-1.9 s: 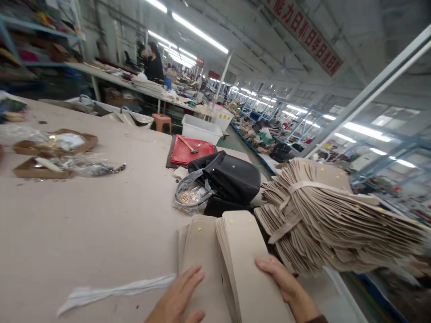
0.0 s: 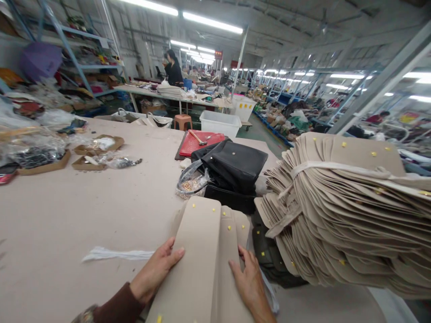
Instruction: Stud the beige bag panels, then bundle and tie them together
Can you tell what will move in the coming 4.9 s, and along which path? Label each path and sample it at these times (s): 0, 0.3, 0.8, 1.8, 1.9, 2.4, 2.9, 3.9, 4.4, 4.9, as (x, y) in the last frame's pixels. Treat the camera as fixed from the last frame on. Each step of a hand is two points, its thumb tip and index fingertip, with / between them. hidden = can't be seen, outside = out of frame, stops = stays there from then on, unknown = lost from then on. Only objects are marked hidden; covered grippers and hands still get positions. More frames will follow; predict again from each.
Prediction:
stack of studded beige bag panels: (190, 262) (185, 264) (196, 262) (203, 260) (202, 260) (191, 270) (193, 257) stops
white cloth tying strip: (121, 255) (121, 255) (121, 255) (261, 269) (261, 262) (196, 239) (187, 247) (201, 228) (210, 263) (176, 269)
left hand: (188, 247)/(190, 238) (173, 250)/(174, 232) (180, 259)/(177, 237) (178, 254)/(175, 234) (178, 254)/(174, 235) (180, 259)/(180, 236) (142, 254)/(151, 249) (185, 237)/(191, 229) (196, 257)/(200, 235) unknown
right hand: (235, 261)/(237, 248) (237, 259)/(244, 246) (239, 259)/(244, 249) (274, 272)/(282, 291) (283, 255)/(287, 276) (179, 251)/(174, 249) (176, 258)/(170, 250) (192, 225)/(187, 223) (133, 276)/(132, 278) (167, 236)/(173, 230)

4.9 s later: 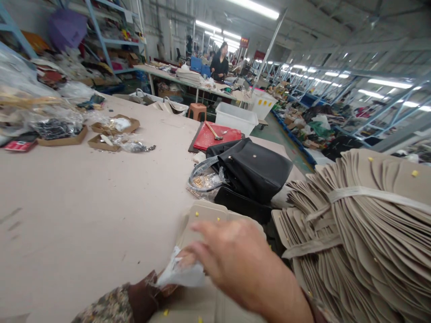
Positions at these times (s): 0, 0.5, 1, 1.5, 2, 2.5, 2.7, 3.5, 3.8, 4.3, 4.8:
white cloth tying strip: (181, 271) (206, 251) (206, 249) (194, 254) (194, 248) (196, 240) (213, 237) (210, 250) (210, 251) (205, 234) (194, 232)
right hand: (185, 252)/(190, 243) (224, 241)/(227, 255) (214, 277)/(215, 280) (200, 241)/(201, 255) (218, 233)/(212, 243) (218, 235)/(210, 244) (224, 240)/(218, 240) unknown

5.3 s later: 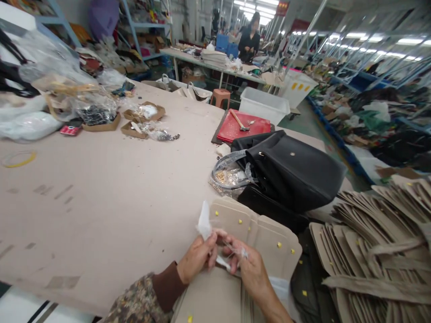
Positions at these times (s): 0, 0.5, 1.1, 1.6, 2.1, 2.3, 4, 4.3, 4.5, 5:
white cloth tying strip: (219, 256) (213, 252) (213, 257) (205, 254) (211, 254) (208, 253) hidden hidden hidden (267, 249)
left hand: (217, 234)/(225, 240) (198, 221)/(194, 244) (197, 222)/(192, 240) (195, 222)/(190, 243) (197, 222)/(190, 246) (195, 221)/(187, 243) unknown
right hand: (234, 242)/(225, 241) (243, 238)/(234, 249) (233, 243)/(229, 255) (217, 276)/(221, 293) (225, 239)/(219, 264) (225, 248)/(225, 274) unknown

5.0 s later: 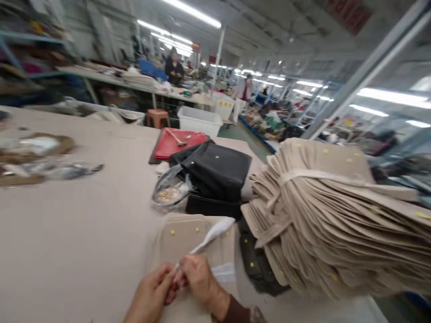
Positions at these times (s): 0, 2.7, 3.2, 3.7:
white cloth tying strip: (202, 247) hidden hidden (166, 281)

